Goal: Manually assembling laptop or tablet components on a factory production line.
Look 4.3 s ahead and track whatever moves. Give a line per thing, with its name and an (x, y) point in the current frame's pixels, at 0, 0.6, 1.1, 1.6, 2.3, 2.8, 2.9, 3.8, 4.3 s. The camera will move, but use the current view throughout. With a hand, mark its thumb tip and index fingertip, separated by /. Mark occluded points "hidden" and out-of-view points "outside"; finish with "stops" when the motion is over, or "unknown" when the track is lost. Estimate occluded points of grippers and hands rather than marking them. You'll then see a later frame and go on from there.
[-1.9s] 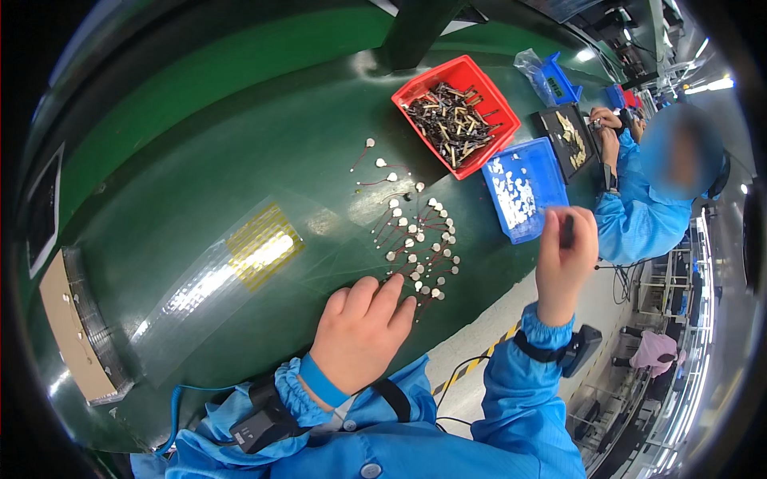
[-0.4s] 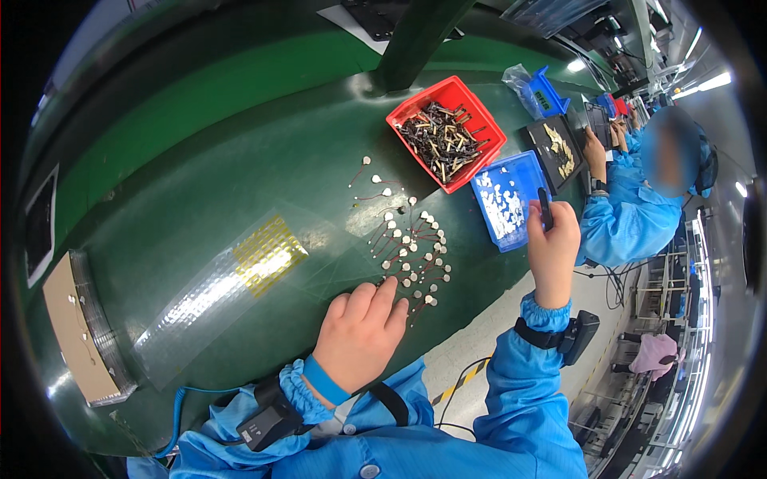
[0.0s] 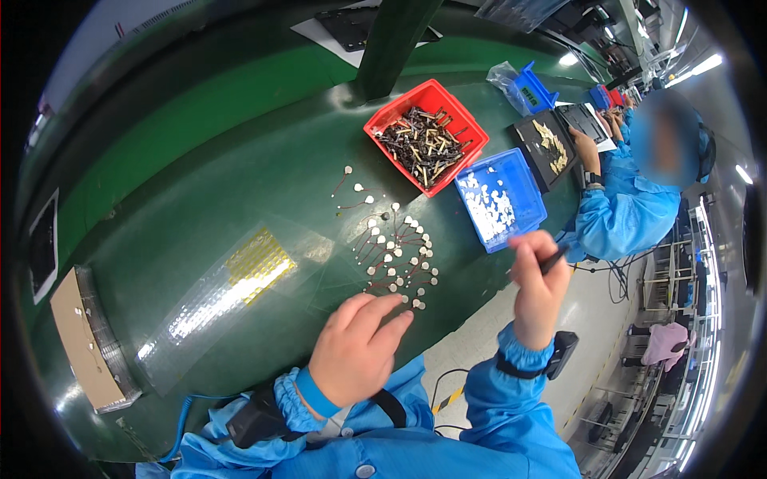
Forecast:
black tweezers: (550, 261) (513, 343) (470, 411) (471, 359) (419, 369) (418, 361) (418, 361) hidden hidden
black tablet shell with white sheet: (357, 26) (357, 26) (357, 26) (357, 26) (330, 25) (303, 39) (285, 55) (137, 55) (128, 473)
small round motor with wires: hidden (431, 345) (408, 380) (434, 342) (380, 363) (380, 358) (382, 358) hidden hidden
left hand: (386, 339)/(406, 312) (424, 352)/(426, 331) (400, 391)/(402, 373) (341, 216)/(345, 193) (305, 92)/(304, 86) (247, 99)/(253, 93) (206, 109)/(210, 103) (107, 48)/(84, 64) unknown
right hand: (519, 244)/(515, 247) (489, 334)/(466, 333) (413, 390)/(422, 383) (436, 346)/(445, 343) (388, 369)/(394, 366) (386, 361)/(392, 360) (388, 360)/(393, 359) (392, 324)/(398, 322) (411, 315)/(409, 309)

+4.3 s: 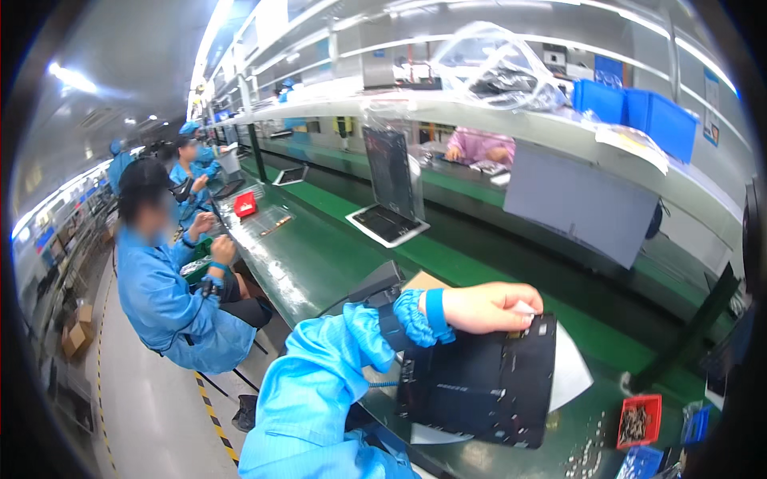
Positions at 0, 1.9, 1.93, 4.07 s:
black tablet shell with white sheet: (479, 381) (477, 453) stops
left hand: (528, 326)/(538, 319) (512, 431)/(520, 425) stops

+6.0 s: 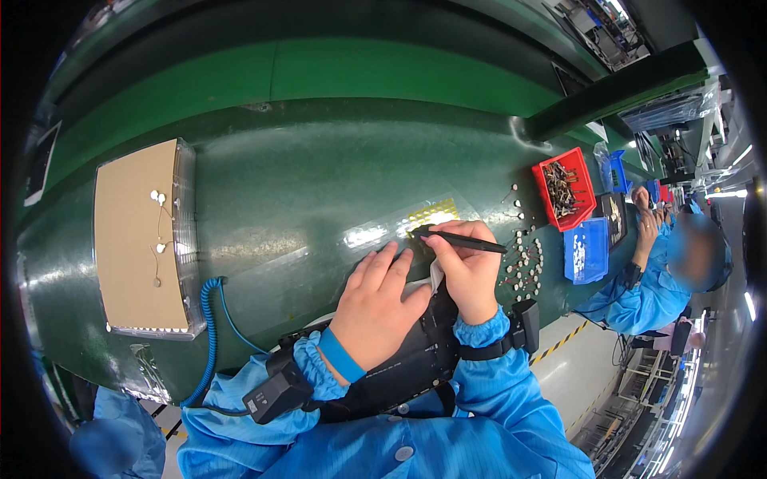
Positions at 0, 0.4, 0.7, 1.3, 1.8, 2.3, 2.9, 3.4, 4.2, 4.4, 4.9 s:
black tweezers: (461, 241) (484, 294) (456, 298) (456, 298) (455, 299) (454, 300) (453, 302) (451, 304) (581, 190) (548, 168) (591, 225)
black tablet shell with white sheet: (395, 362) (394, 354) (387, 354) (385, 353) (384, 353) (388, 353) (388, 352) (388, 354) (412, 352) (406, 352) (401, 354)
left hand: (412, 304)/(423, 288) (387, 294)/(402, 270) (372, 300)/(378, 289) (376, 300)/(378, 296) (375, 303)/(379, 298) (371, 311)/(384, 306) (375, 315)/(390, 305) (363, 309)/(377, 295) (362, 308)/(371, 298) stops
right hand: (431, 239)/(444, 232) (455, 293)/(469, 283) (430, 301)/(443, 291) (425, 300)/(441, 290) (426, 300)/(442, 290) (425, 302)/(441, 292) (420, 303)/(437, 293) (418, 304)/(432, 294) (569, 194)/(569, 191) (539, 179)/(542, 176) (560, 226)/(558, 223)

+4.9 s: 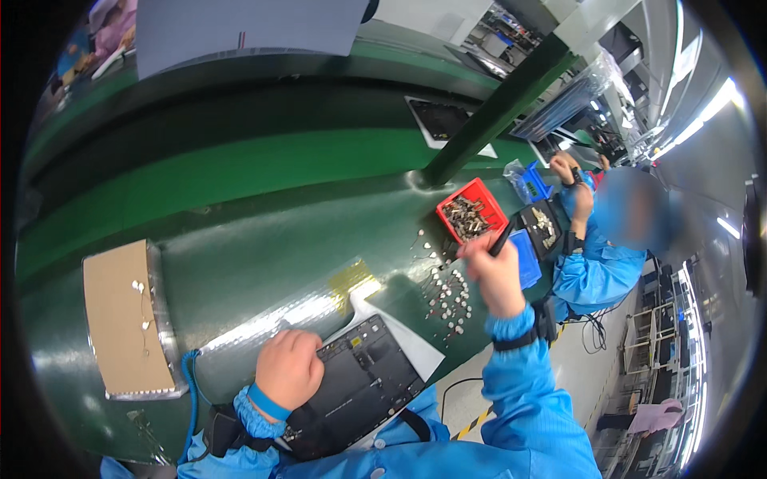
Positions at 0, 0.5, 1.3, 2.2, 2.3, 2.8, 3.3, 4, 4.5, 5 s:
black tweezers: (500, 241) (389, 379) (404, 306) (535, 339) (533, 340) (509, 346) (433, 334) (384, 337) (383, 337) (403, 351)
black tablet shell with white sheet: (348, 388) (327, 396) (335, 391) (313, 242) (304, 213) (211, 148) (173, 160) stops
left hand: (309, 356)/(314, 347) (317, 351)/(319, 343) (321, 352)/(320, 344) (247, 226)/(249, 227) (231, 207)/(234, 210) (208, 169)/(194, 167) (348, 375)/(350, 337) (352, 384)/(358, 349) unknown
right hand: (470, 252)/(467, 249) (379, 374)/(375, 365) (388, 312)/(396, 309) (571, 335)/(538, 334) (561, 335)/(534, 331) (495, 346)/(499, 333) (408, 339)/(418, 322) (357, 338)/(368, 329) (358, 336)/(367, 330) (378, 355)/(391, 344)

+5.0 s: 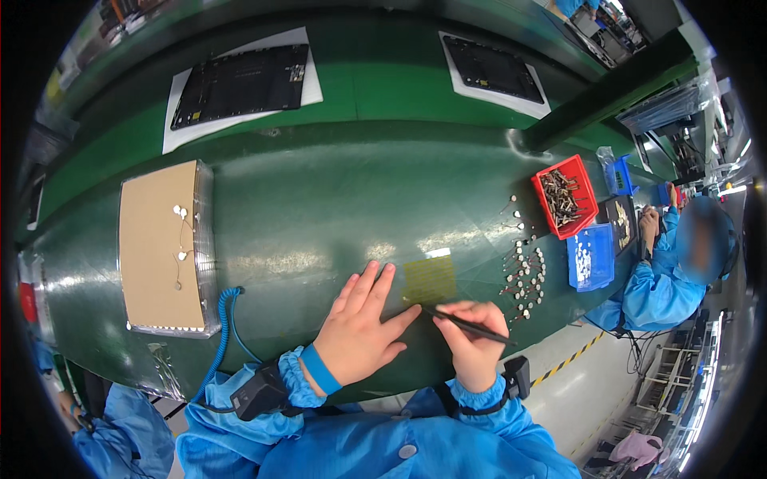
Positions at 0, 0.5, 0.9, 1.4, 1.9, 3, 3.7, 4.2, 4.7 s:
black tweezers: (469, 326) (492, 332) (489, 332) (485, 330) (495, 318) (516, 319) (442, 303) (433, 301) (432, 300)
black tablet shell with white sheet: (494, 68) (494, 68) (493, 68) (435, 66) (330, 32) (374, 352) (352, 342) (340, 336) (337, 335)
left hand: (401, 347)/(417, 312) (441, 112)/(447, 104) (424, 87)/(423, 84) (364, 54)/(338, 60) unknown
right hand: (440, 324)/(458, 316) (467, 324)/(484, 321) (463, 327)/(478, 324) (460, 326)/(475, 323) (476, 311)/(493, 308) (499, 311)/(514, 307) (406, 300)/(424, 293) (401, 299)/(418, 294) (400, 300)/(416, 292)

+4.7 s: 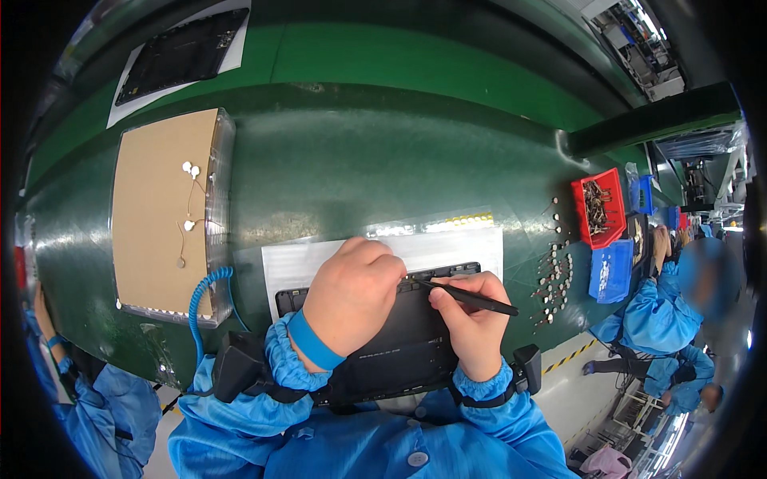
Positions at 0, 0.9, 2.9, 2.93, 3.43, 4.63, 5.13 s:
black tweezers: (470, 297) (463, 300) (558, 353) (553, 356) (514, 341) hidden (594, 192)
black tablet shell with white sheet: (381, 335) (382, 335) (404, 330) stops
left hand: (392, 279)/(397, 274) (389, 284)/(400, 280) (374, 271)/(378, 268) (374, 271)/(378, 268) (378, 273)/(384, 270) (387, 271)/(391, 270) (377, 275)/(380, 275)
right hand: (436, 293)/(454, 287) (430, 294)/(448, 287) (546, 337)/(547, 329) (541, 340)/(542, 332) (510, 340)/(514, 332) (432, 375)/(439, 363) (593, 202)/(595, 199)

